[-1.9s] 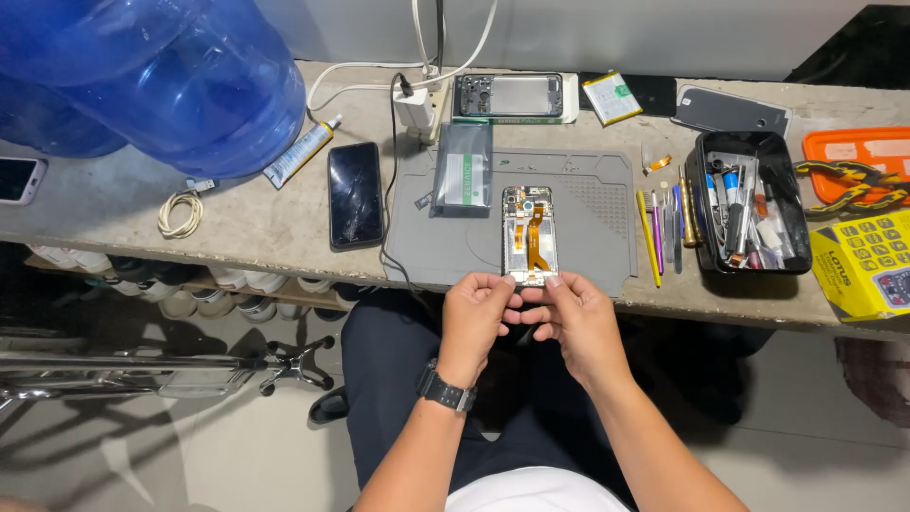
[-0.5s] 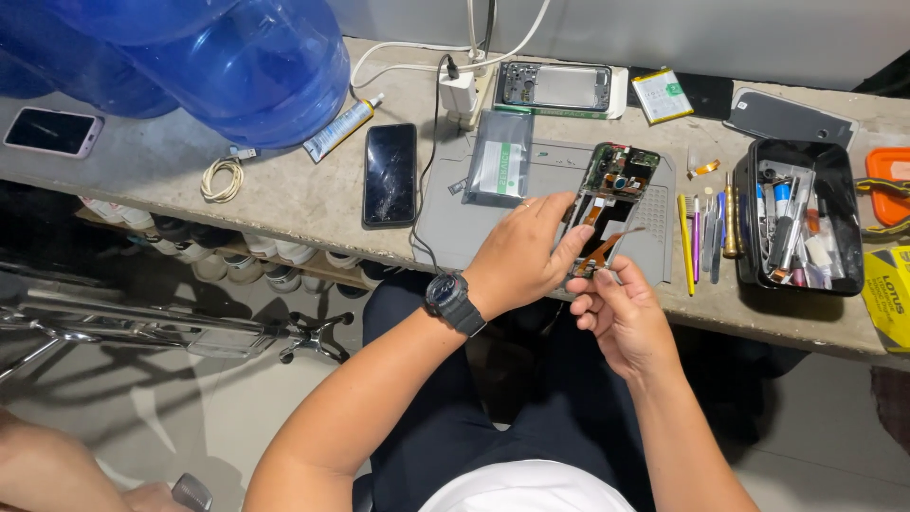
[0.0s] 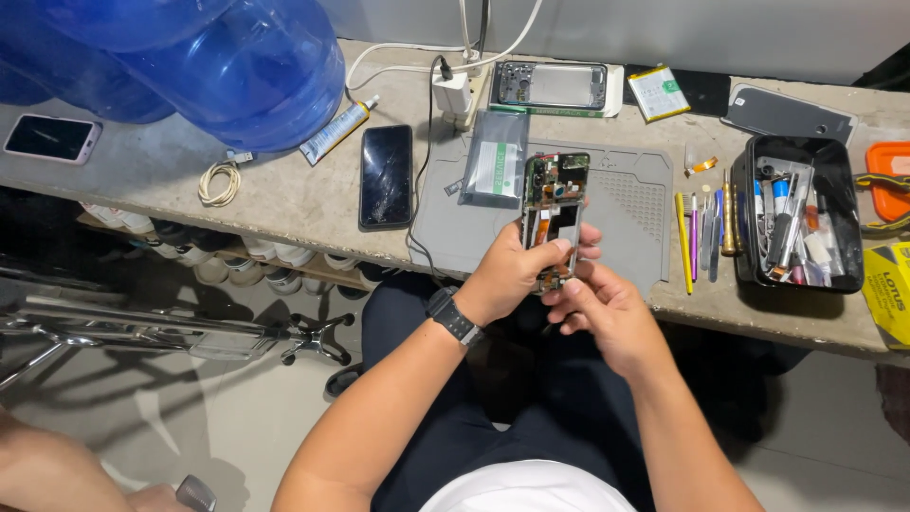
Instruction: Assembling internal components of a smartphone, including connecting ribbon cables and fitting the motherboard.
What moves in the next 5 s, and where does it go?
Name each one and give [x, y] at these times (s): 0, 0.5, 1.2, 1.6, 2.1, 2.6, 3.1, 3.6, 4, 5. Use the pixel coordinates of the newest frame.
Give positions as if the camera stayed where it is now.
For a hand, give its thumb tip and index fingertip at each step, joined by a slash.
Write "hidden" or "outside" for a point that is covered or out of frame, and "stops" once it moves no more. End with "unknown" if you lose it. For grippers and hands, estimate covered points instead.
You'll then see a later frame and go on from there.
phone chassis with motherboard and ribbon cables: [553, 222] [574, 222] [583, 230] [587, 240] [569, 229] [556, 245] [552, 247] [552, 247] [532, 232] [518, 230]
left hand: [569, 241]/[587, 226] [582, 266]/[593, 253] [590, 277]/[608, 265] [588, 288]/[601, 281] [583, 266]/[585, 263] [537, 226]/[577, 233] [532, 215]/[575, 227] [531, 220]/[578, 227] [502, 215]/[548, 204] [460, 218]/[537, 197]
right hand: [570, 280]/[559, 272] [591, 237]/[588, 225] [587, 237]/[585, 222] [582, 246]/[593, 240] [587, 248]/[599, 220] [564, 256]/[572, 245] [565, 261]/[559, 253] [562, 260]/[557, 238] [594, 255]/[632, 209] [520, 295]/[574, 236]

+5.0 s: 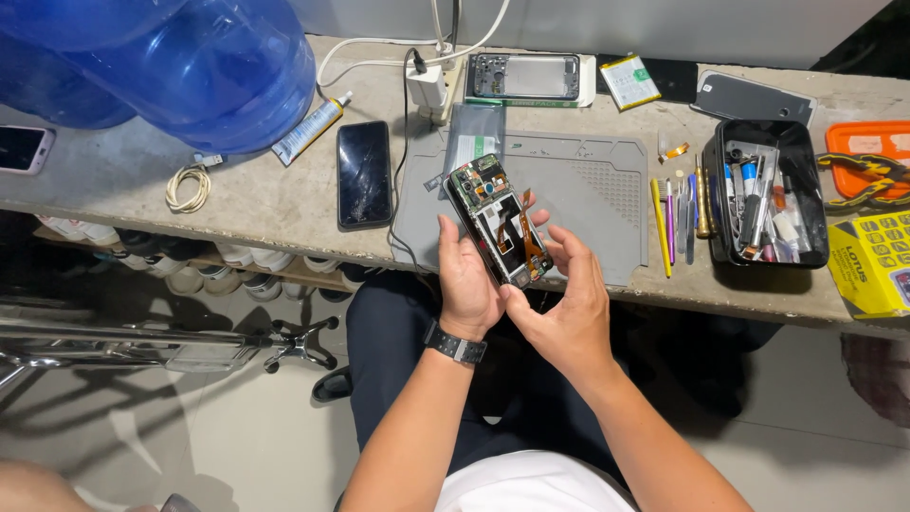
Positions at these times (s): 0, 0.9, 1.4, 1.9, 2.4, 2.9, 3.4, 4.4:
phone chassis with motherboard and ribbon cables: [499, 225] [519, 195] [591, 153] [602, 197] [581, 212] [570, 226] stops
silver-backed phone display panel: hidden [487, 236] [486, 216] [490, 205] [495, 213] stops
left hand: [440, 215]/[516, 191] [463, 215]/[511, 201] [446, 194]/[507, 179] [451, 182]/[514, 173] stops
right hand: [504, 290]/[555, 228] [517, 266]/[578, 207] [596, 230]/[631, 196] [639, 248]/[610, 230] [631, 240]/[587, 232] [608, 264]/[587, 246] [597, 273]/[605, 242] [619, 216]/[610, 208]

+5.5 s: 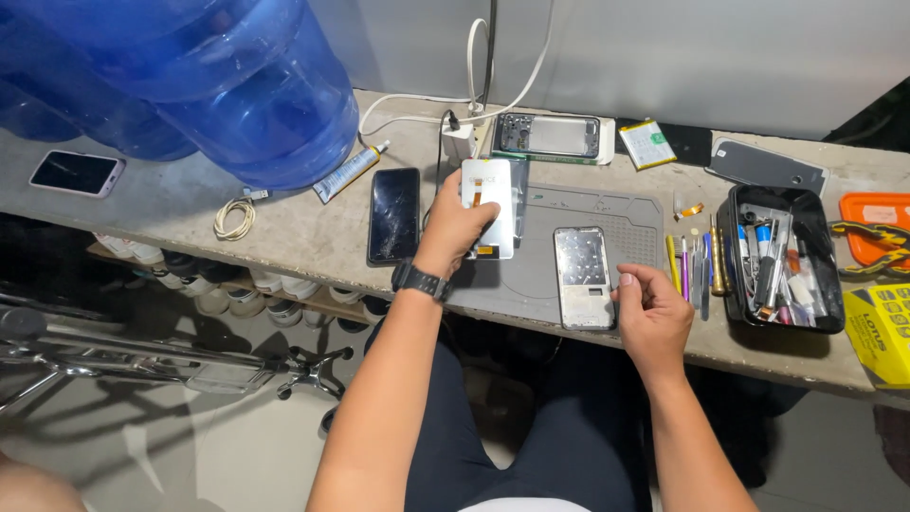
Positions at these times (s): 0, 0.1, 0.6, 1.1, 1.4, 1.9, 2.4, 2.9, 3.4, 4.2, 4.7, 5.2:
phone chassis with motherboard and ribbon cables: [584, 277] [584, 277] [584, 277] [584, 277] [584, 277] [582, 273] [587, 272] [559, 273] [566, 282] [569, 296] [564, 307] [565, 303]
silver metal tweezers: hidden hidden hidden hidden hidden hidden hidden hidden hidden [726, 237] [658, 293] [696, 268]
left hand: [501, 213]/[469, 173] [501, 209]/[472, 168] [502, 208]/[474, 180] [534, 236]/[513, 203] [555, 270]/[547, 249] [563, 271]/[551, 243] [572, 266]/[547, 237] [567, 240]/[582, 235] [569, 235]/[592, 244] [557, 236]/[609, 234] [566, 244]/[616, 254] [572, 243]/[619, 254]
right hand: [630, 279]/[620, 270] [629, 277]/[619, 269] [627, 275]/[617, 266] [627, 275]/[619, 267] [673, 273]/[665, 265] [557, 323]/[599, 264] [572, 308]/[618, 251] [556, 316]/[593, 259] [705, 241]/[712, 239] [757, 204]/[758, 207] [661, 274]/[646, 247] [671, 262]/[646, 248]

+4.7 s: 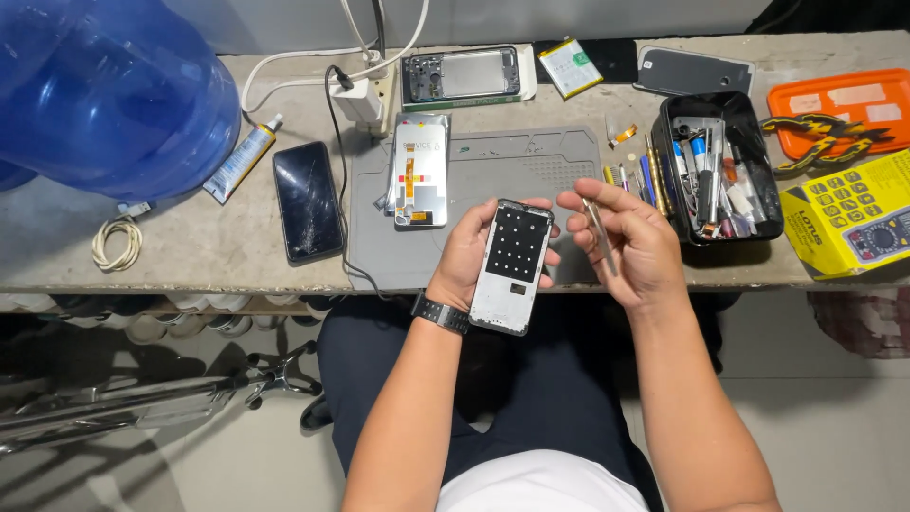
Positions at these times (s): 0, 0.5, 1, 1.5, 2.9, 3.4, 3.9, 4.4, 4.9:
silver metal tweezers: [600, 236] [634, 202] [615, 203] [616, 196] [601, 208] [598, 209] [597, 210] [601, 211] [596, 217]
left hand: [497, 202]/[552, 201] [502, 200]/[554, 201] [507, 205]/[558, 210] [513, 209]/[560, 220] stops
right hand: [600, 215]/[581, 188] [608, 201]/[581, 190] [588, 210]/[592, 199] [594, 204]/[601, 193] [572, 213]/[586, 203] [568, 216]/[580, 202] [567, 215]/[580, 204] stops

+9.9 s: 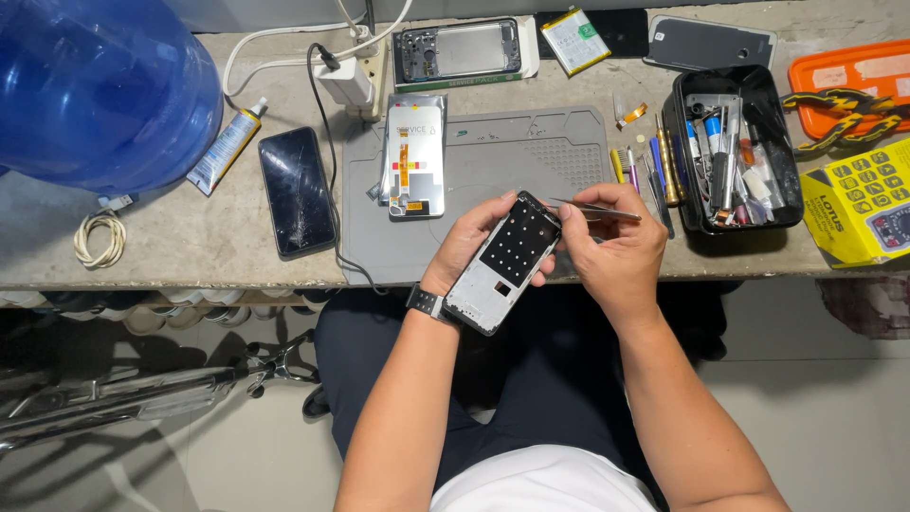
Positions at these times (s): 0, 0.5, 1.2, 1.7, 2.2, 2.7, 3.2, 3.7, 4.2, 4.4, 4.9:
silver metal tweezers: [594, 209] [595, 212] [599, 212] [596, 212] [597, 211] [597, 212] [595, 210] [598, 211] [670, 187] [640, 192] [583, 201]
right hand: [568, 201]/[580, 198] [572, 206]/[582, 204] [570, 206]/[581, 203] [571, 206]/[581, 204] [572, 204]/[581, 202] [571, 206]/[580, 203] [569, 205]/[579, 203] [571, 207]/[581, 204] [634, 169]/[634, 163] [607, 182]/[598, 166] [633, 185]/[626, 179]

